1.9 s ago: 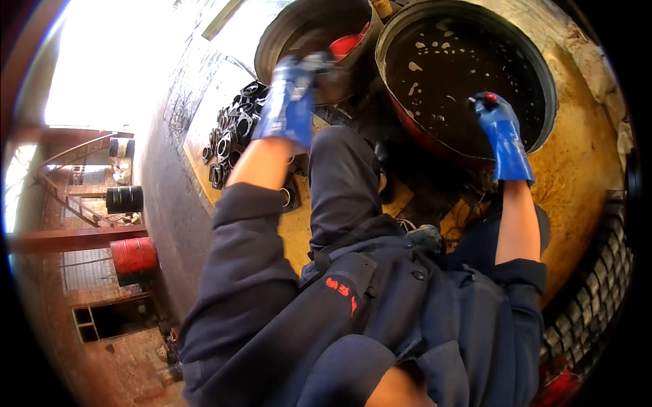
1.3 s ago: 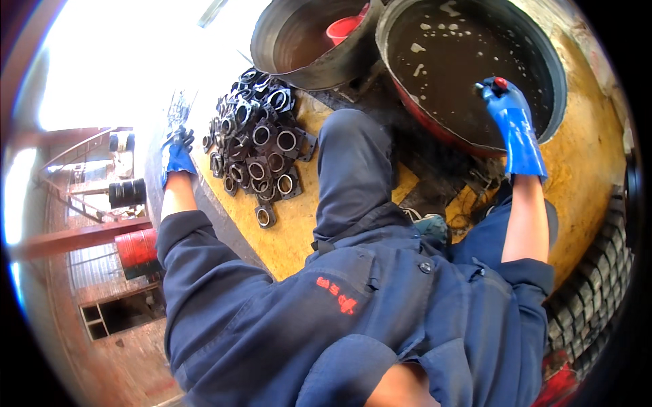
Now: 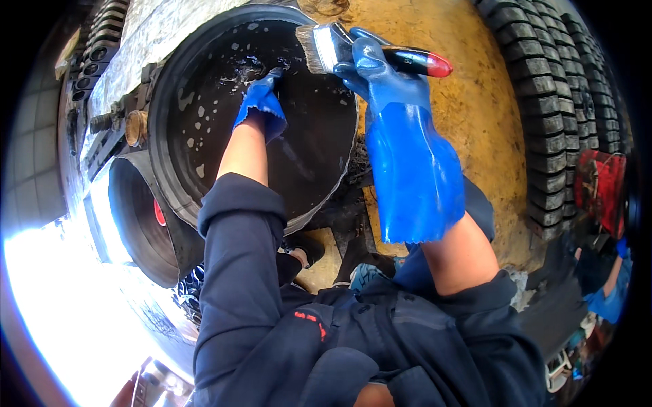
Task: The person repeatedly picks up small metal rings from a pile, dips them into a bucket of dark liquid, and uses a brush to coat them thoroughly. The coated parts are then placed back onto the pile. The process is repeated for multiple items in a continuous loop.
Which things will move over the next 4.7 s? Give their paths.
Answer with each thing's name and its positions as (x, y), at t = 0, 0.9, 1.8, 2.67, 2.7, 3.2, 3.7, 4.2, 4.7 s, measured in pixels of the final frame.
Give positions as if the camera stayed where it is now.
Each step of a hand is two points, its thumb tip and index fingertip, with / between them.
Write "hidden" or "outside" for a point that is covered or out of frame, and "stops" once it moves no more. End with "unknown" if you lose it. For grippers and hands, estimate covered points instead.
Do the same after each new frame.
paintbrush with red-tipped black handle: (371, 55) (353, 56) (252, 133) (294, 135) (294, 135) (243, 207) (257, 177) (279, 148) (277, 149)
flanged metal ring: hidden hidden (242, 186) (240, 186) (242, 187) (240, 183) (236, 184) (228, 186) (228, 185)
left hand: (280, 82)/(268, 83) (259, 71)/(262, 76) (231, 200)/(230, 190) (225, 191)/(225, 187) (222, 190)/(226, 189) (216, 220)/(212, 197) (214, 209)/(209, 190) (207, 219)/(202, 203) (200, 204)/(206, 200)
right hand: (351, 54)/(355, 55) (341, 48)/(341, 53) (246, 145)/(256, 143) (282, 135)/(290, 136) (281, 133)/(291, 133) (245, 214)/(237, 204) (245, 189)/(249, 184) (267, 148)/(278, 145) (271, 150)/(284, 145)

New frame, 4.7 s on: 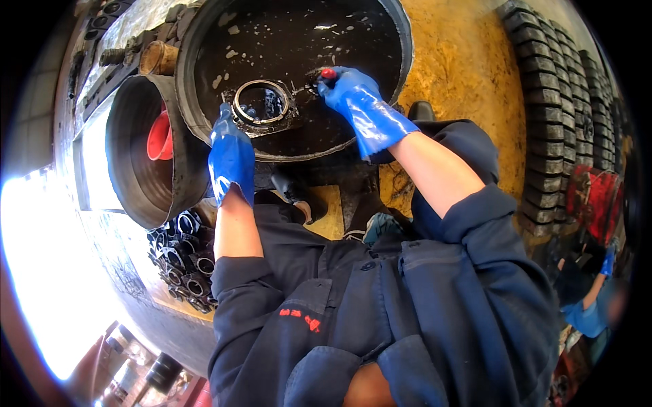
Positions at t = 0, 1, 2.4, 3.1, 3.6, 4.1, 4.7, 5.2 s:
paintbrush with red-tipped black handle: (319, 81) (327, 61) (319, 68) (307, 80) (341, 60) (318, 59) (318, 68) (312, 98)
flanged metal ring: (261, 105) (268, 98) (289, 120) (281, 104) (292, 91) (280, 110) (284, 111) (285, 112)
left hand: (228, 115)/(229, 120) (222, 100)/(234, 96) (269, 113)/(277, 107) (269, 90)/(272, 93) (256, 83)/(273, 92) (247, 121)/(240, 102) (252, 113)/(251, 99) (255, 106)/(259, 108)
right hand: (315, 80)/(325, 81) (326, 70)/(332, 80) (315, 71)/(319, 72) (302, 87)/(304, 89) (323, 64)/(331, 65) (306, 59)/(312, 68) (320, 69)/(317, 72) (301, 102)/(307, 111)

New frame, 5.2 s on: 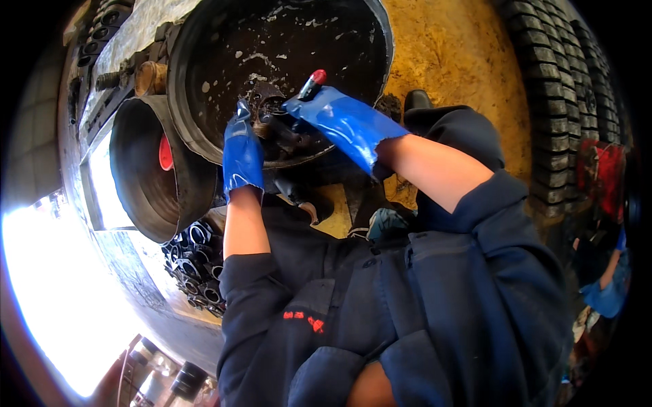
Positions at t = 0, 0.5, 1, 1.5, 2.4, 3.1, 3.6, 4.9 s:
paintbrush with red-tipped black handle: (298, 101) (284, 115) (300, 109) (285, 114) (294, 91) (298, 99) (299, 80) (296, 104)
flanged metal ring: (275, 117) (280, 124) (274, 117) (278, 123) (266, 119) (278, 112) (296, 125) (278, 116)
left hand: (244, 115)/(250, 117) (255, 92)/(261, 104) (249, 96)/(253, 103) (252, 92)/(257, 102) (260, 89)/(270, 76) (292, 132)/(275, 127) (269, 104)/(271, 111) (289, 129)/(278, 120)
right hand: (287, 107)/(296, 114) (293, 111)/(277, 101) (292, 106)/(298, 106) (296, 113)/(289, 100) (292, 107)/(300, 103) (301, 116)/(310, 108) (296, 96)/(305, 93) (302, 118)/(309, 109)

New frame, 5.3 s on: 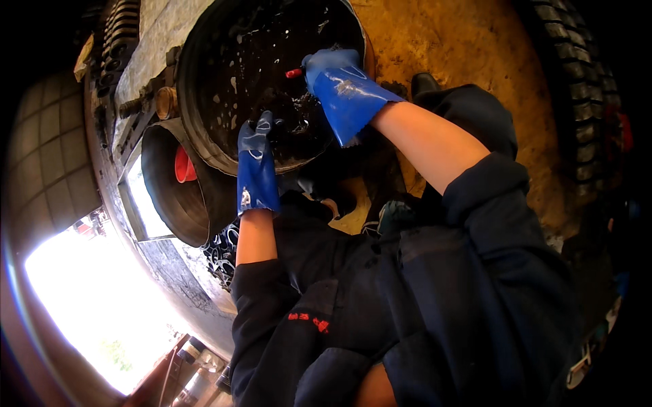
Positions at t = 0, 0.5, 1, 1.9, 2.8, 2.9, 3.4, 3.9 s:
paintbrush with red-tipped black handle: (311, 75) (286, 88) (285, 73) (304, 94) (262, 73) (284, 69) (296, 91) (273, 105)
flanged metal ring: (288, 124) (280, 127) (277, 121) (278, 123) (280, 123) (276, 122) (252, 122) (259, 136)
left hand: (267, 119)/(269, 117) (252, 115)/(256, 113) (246, 114)/(255, 111) (244, 111)/(255, 107) (244, 117)/(251, 112) (244, 116)/(250, 112) (241, 120)/(242, 116) (259, 122)/(259, 125)
right hand: (308, 82)/(310, 75) (283, 99)/(287, 92) (287, 82)/(289, 83) (302, 96)/(315, 89) (265, 84)/(272, 80) (281, 73)/(281, 75) (292, 85)/(299, 95) (269, 114)/(283, 101)

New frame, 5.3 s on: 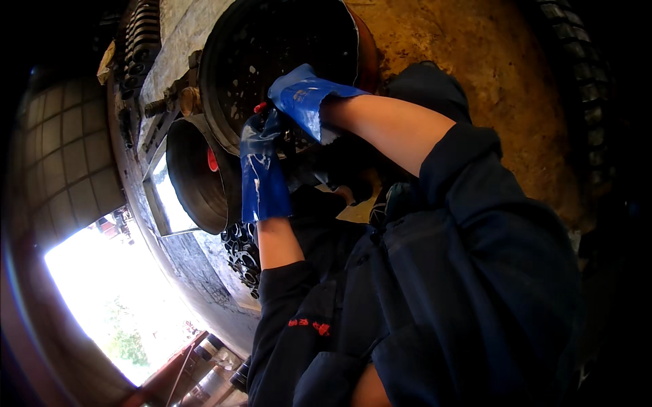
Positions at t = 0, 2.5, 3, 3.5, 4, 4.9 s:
paintbrush with red-tipped black handle: (275, 102) (276, 101) (277, 101) (276, 99) (275, 101) (294, 88)
flanged metal ring: (284, 126) hidden hidden (288, 128) (287, 128) (282, 108)
right hand: (287, 103)/(285, 101) (291, 102)/(289, 97) (292, 100)/(291, 96) (291, 98)/(290, 95) (292, 100)/(291, 95) (302, 93)/(302, 85)

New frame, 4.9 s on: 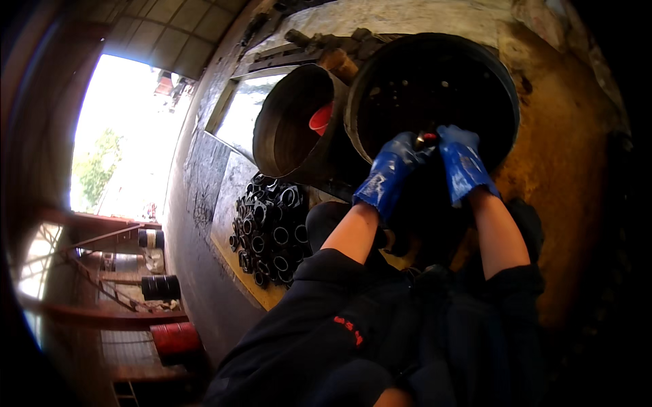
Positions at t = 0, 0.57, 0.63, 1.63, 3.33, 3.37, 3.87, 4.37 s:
paintbrush with red-tipped black handle: (438, 138) (444, 136) (444, 136) (427, 136) hidden hidden (424, 132) (452, 129)
flanged metal ring: (423, 146) (423, 146) (423, 146) (415, 149) (415, 153) (415, 154) (410, 148) (329, 155)
left hand: (434, 150)/(418, 148) (440, 150)/(419, 148) (438, 150)/(418, 148) (430, 146)/(411, 145) (428, 147)/(411, 144) (428, 147)/(411, 144) (432, 148)/(416, 150) (331, 134)/(336, 141)
right hand: (441, 148)/(443, 142) (450, 132)/(449, 134) (447, 132)/(447, 135) (438, 143)/(437, 137) unknown

